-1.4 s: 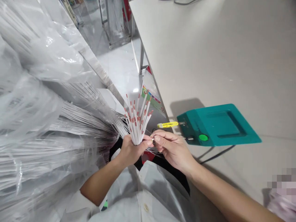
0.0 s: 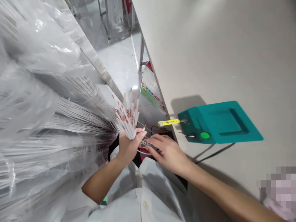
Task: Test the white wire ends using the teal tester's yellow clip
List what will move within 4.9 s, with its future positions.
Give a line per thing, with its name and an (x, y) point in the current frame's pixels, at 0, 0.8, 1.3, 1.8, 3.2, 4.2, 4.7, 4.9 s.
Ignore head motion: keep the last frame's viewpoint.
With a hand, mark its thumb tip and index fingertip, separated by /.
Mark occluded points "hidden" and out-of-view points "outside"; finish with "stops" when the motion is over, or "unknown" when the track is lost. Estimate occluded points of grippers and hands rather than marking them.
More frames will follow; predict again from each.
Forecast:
bundle of white wires with red tips: (130, 128) (124, 125) (135, 131) (139, 131) (144, 134) (143, 134) (150, 139) (147, 138)
left hand: (145, 131)/(146, 133) (139, 129)/(139, 129) (149, 136)/(150, 141) (154, 140)/(150, 148) (155, 142)/(156, 142) (155, 141)/(154, 143) (156, 145)/(153, 149) (155, 144)/(154, 146)
right hand: (148, 145)/(144, 146) (155, 151)/(149, 148) (160, 133)/(152, 126) (161, 139)/(154, 139) (161, 140)/(157, 143) (161, 138)/(156, 139) (168, 140)/(167, 147) (170, 135)/(164, 137)

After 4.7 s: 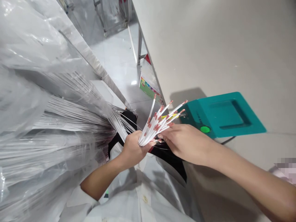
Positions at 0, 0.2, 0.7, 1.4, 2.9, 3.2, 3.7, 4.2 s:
bundle of white wires with red tips: (147, 135) (145, 134) (150, 142) (137, 132) (134, 130) (133, 131) (131, 129) (129, 128)
left hand: (154, 141)/(151, 145) (152, 140)/(151, 142) (157, 149)/(156, 149) (154, 142)/(152, 145) (150, 134)/(150, 134) (149, 135)/(148, 134) (148, 133)/(147, 134) (146, 131)/(146, 132)
right hand: (165, 135)/(165, 142) (167, 130)/(161, 133) (162, 140)/(165, 152) (154, 141)/(152, 143) (152, 130)/(151, 132) (153, 131)/(149, 131) (155, 129)/(152, 127) (155, 137)/(152, 140)

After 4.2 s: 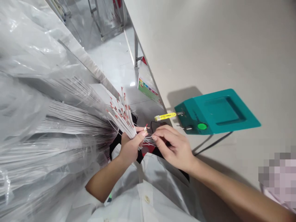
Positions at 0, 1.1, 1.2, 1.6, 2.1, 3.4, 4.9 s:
bundle of white wires with red tips: (129, 128) (131, 131) (132, 131) (130, 132) (131, 131) (135, 133) (139, 119)
right hand: (155, 136)/(152, 139) (161, 134)/(155, 133) (161, 133)/(155, 131) (149, 130)/(148, 133) (154, 131)/(151, 130) (154, 133)/(157, 142) (178, 113)/(173, 113)

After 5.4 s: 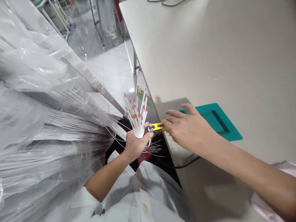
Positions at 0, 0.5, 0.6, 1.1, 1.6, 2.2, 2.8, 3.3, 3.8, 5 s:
bundle of white wires with red tips: (138, 128) (136, 129) (134, 129) (128, 136) (127, 136) (125, 136) (129, 136) (125, 137) (128, 140) (130, 138)
left hand: (153, 133)/(148, 123) (149, 134)/(145, 124) (148, 134)/(144, 124) (145, 143)/(145, 144) (140, 142)/(141, 140) (140, 139)/(142, 144) (141, 140)/(144, 141) (138, 138)/(141, 139) (141, 145)/(142, 150) (143, 142)/(145, 145)
right hand: (170, 123)/(167, 128) (158, 131)/(155, 115) (156, 133)/(156, 115) (146, 142)/(141, 137) (145, 144)/(142, 139) (142, 139)/(142, 142) (143, 137)/(141, 139) (144, 136)/(142, 139) (145, 144)/(141, 148) (148, 140)/(144, 140)

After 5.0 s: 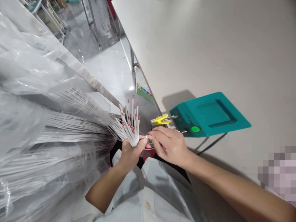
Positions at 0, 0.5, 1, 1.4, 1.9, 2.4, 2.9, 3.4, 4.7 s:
bundle of white wires with red tips: (133, 136) (129, 133) (133, 138) (133, 140) (132, 136) (133, 132) (135, 123) (142, 125) (140, 133)
left hand: (146, 138)/(148, 142) (142, 135)/(144, 136) (149, 141)/(149, 143) (150, 144)/(149, 147) (148, 141)/(149, 141) (149, 137)/(148, 132) (152, 128)/(148, 118) (154, 129)/(151, 121) (152, 136)/(154, 136)
right hand: (151, 136)/(147, 136) (159, 139)/(153, 135) (155, 140)/(148, 140) (149, 141)/(153, 149) (153, 138)/(150, 137) (163, 135)/(160, 133) (172, 117)/(165, 118) (172, 118)/(168, 119) (156, 132)/(152, 129)

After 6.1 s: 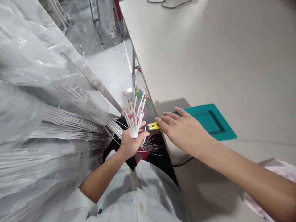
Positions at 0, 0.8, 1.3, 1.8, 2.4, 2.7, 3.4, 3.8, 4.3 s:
bundle of white wires with red tips: (134, 127) (136, 129) (124, 133) (127, 136) (128, 136) (122, 136) (123, 136) (127, 137) (127, 139)
left hand: (148, 132)/(147, 125) (147, 134)/(147, 132) (139, 140)/(141, 141) (140, 144)/(140, 143) (141, 140)/(143, 144) (134, 137)/(137, 139) unknown
right hand: (165, 123)/(158, 121) (155, 133)/(151, 115) (143, 145)/(139, 137) (151, 138)/(150, 137) (147, 134)/(149, 143) (147, 138)/(147, 146) (141, 144)/(139, 147) (144, 139)/(140, 137) (143, 139)/(140, 141)

